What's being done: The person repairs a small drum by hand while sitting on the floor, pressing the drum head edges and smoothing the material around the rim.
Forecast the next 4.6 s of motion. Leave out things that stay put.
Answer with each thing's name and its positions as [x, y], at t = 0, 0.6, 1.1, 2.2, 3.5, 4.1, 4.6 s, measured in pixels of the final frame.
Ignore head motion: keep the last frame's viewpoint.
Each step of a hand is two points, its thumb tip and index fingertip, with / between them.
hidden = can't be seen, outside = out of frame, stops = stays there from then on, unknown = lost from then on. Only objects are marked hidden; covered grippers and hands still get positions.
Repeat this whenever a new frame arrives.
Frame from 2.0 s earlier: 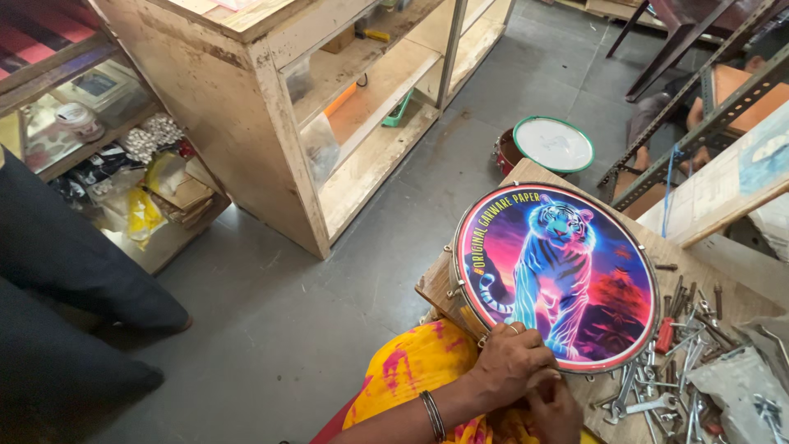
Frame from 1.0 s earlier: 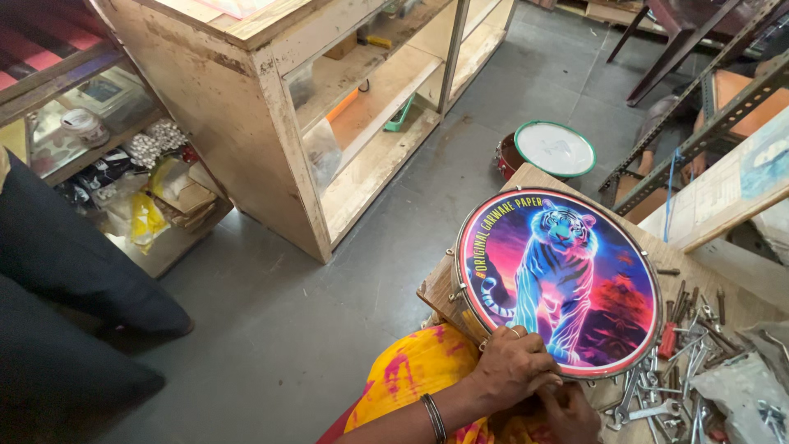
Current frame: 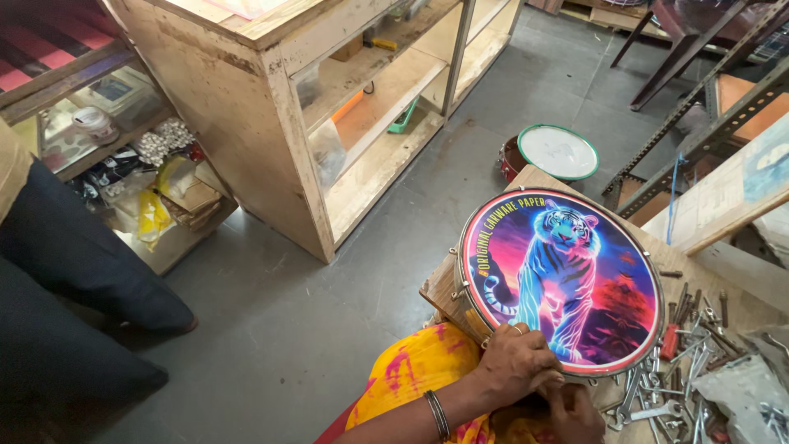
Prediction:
drum with neon tiger print head: [561, 281] [562, 280] [559, 281] [560, 282] [577, 274] [553, 259] [567, 270]
left hand: [561, 382]/[553, 372] [561, 379]/[552, 372] [560, 381]/[552, 372] [558, 383]/[547, 370] [551, 342]/[541, 327] [581, 354]/[608, 329] [558, 353]/[587, 326]
right hand: [550, 382]/[561, 389] [538, 375]/[536, 366] [539, 384]/[533, 373] [539, 378]/[540, 382] [546, 388]/[532, 378] [607, 410]/[599, 404] [654, 389]/[658, 370]

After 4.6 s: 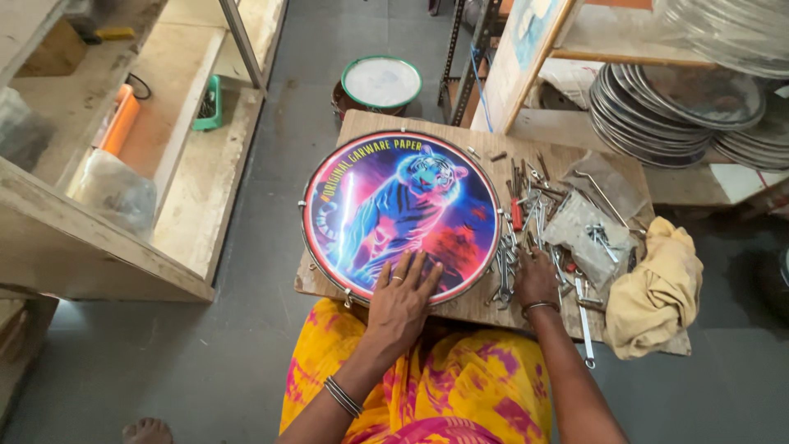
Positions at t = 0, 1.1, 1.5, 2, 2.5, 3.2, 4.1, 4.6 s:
small metal hook bolt: hidden [469, 303] [461, 300] [454, 300] [450, 299] hidden [449, 306] [450, 309]
left hand: [425, 300]/[437, 263] [422, 319]/[435, 270] [428, 317]/[436, 274] [453, 302]/[451, 290] [453, 306]/[443, 299] [452, 304]/[442, 299] [454, 308]/[447, 299] [457, 311]/[450, 302]
right hand: [523, 270]/[520, 253] [477, 309]/[475, 301] [462, 309]/[459, 301] [465, 303]/[468, 298] [529, 292]/[531, 287] [514, 263]/[514, 260] [454, 324]/[451, 316] [453, 320]/[452, 313]

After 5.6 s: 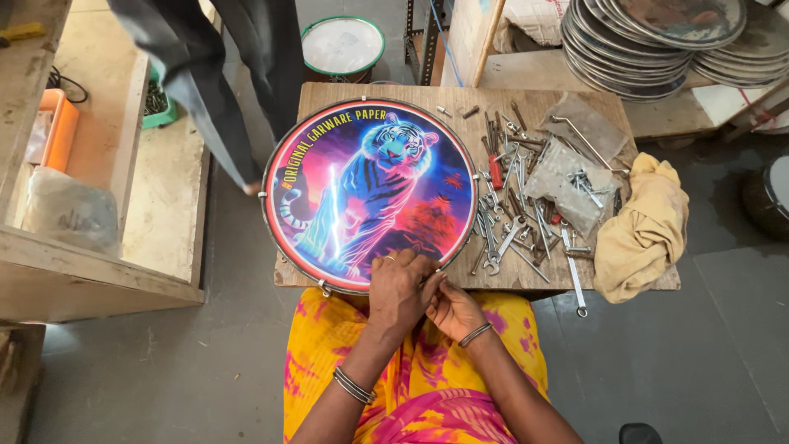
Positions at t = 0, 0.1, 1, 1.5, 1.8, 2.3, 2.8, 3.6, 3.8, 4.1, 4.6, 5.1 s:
right hand: [443, 280]/[439, 276] [446, 278]/[436, 275] [447, 272]/[438, 283] [444, 274]/[438, 282] [444, 270]/[439, 284] [444, 271]/[438, 285] [445, 269]/[438, 272] [443, 267]/[439, 279] [444, 269]/[434, 282] [439, 266]/[435, 289] stops

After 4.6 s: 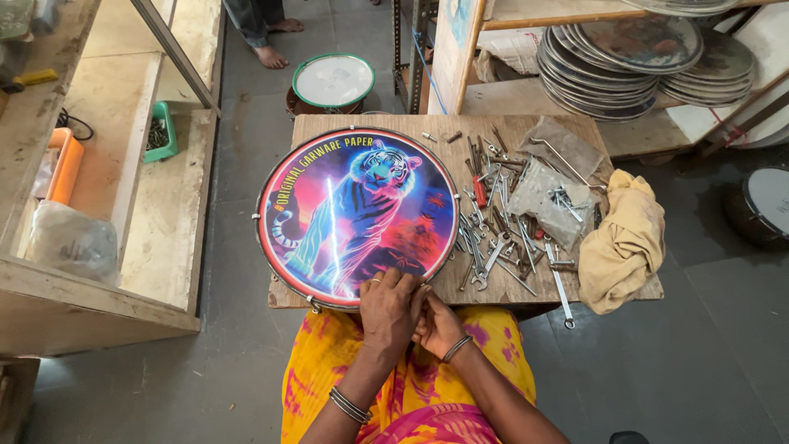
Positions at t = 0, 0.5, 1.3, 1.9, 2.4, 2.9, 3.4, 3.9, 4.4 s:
right hand: [431, 291]/[425, 310] [433, 297]/[422, 307] [428, 297]/[448, 284] [451, 279]/[451, 280] [440, 289]/[430, 308] [437, 296]/[429, 306] [434, 295]/[432, 305] [436, 291]/[436, 305] [430, 289]/[428, 302]

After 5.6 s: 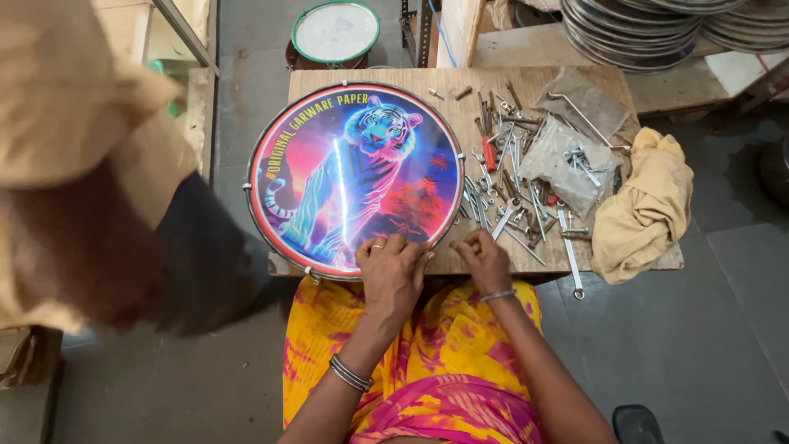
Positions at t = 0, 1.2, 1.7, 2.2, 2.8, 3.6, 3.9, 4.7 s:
drum with neon tiger print head: [355, 181] [353, 183] [353, 183] [357, 181] [346, 188] [354, 189] [362, 198] [355, 184]
small metal hook bolt: [429, 253] [428, 249] [427, 251] [427, 251] [407, 259] [396, 261] [408, 263] [420, 260]
left hand: [430, 254]/[425, 247] [431, 254]/[423, 250] [431, 254]/[422, 250] [433, 255]/[425, 250] [416, 257]/[409, 249] [409, 262]/[402, 253] [425, 262]/[415, 256] [427, 257]/[419, 251]
right hand: [456, 246]/[469, 247] [438, 259]/[433, 262] [435, 256]/[431, 266] [434, 256]/[432, 269] [407, 255]/[404, 273] [391, 260]/[387, 273] [403, 264]/[400, 275] [424, 264]/[421, 271]

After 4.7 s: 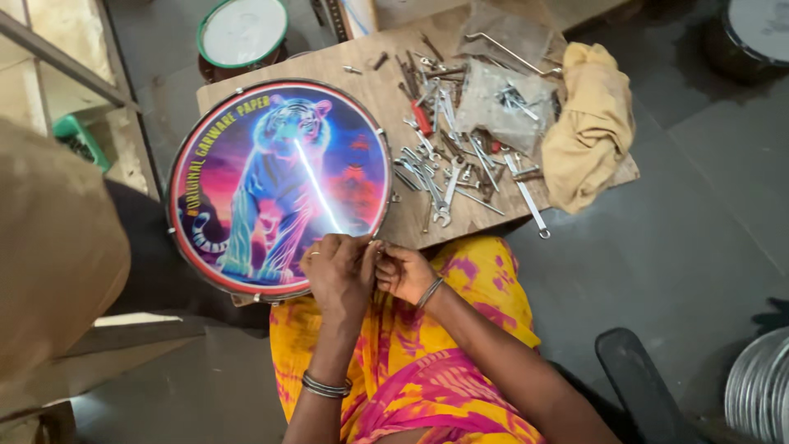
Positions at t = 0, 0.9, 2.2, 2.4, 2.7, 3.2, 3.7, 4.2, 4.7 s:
drum with neon tiger print head: [279, 190] [278, 187] [293, 174] [291, 177] [315, 179] [317, 177] [314, 182] [309, 183] [300, 188]
left hand: [376, 244]/[366, 240] [374, 246]/[366, 239] [346, 266]/[318, 234] [384, 253]/[354, 211] [375, 252]/[360, 213] [367, 268]/[351, 218] [399, 263]/[331, 200] [370, 249]/[353, 208] [374, 248]/[355, 206]
right hand: [389, 245]/[387, 254] [392, 241]/[394, 253] [425, 223]/[420, 227] [432, 212]/[422, 215] [440, 194]/[416, 205] [421, 208]/[407, 209] [416, 223]/[403, 208] [408, 242]/[400, 234] [448, 189]/[471, 158]

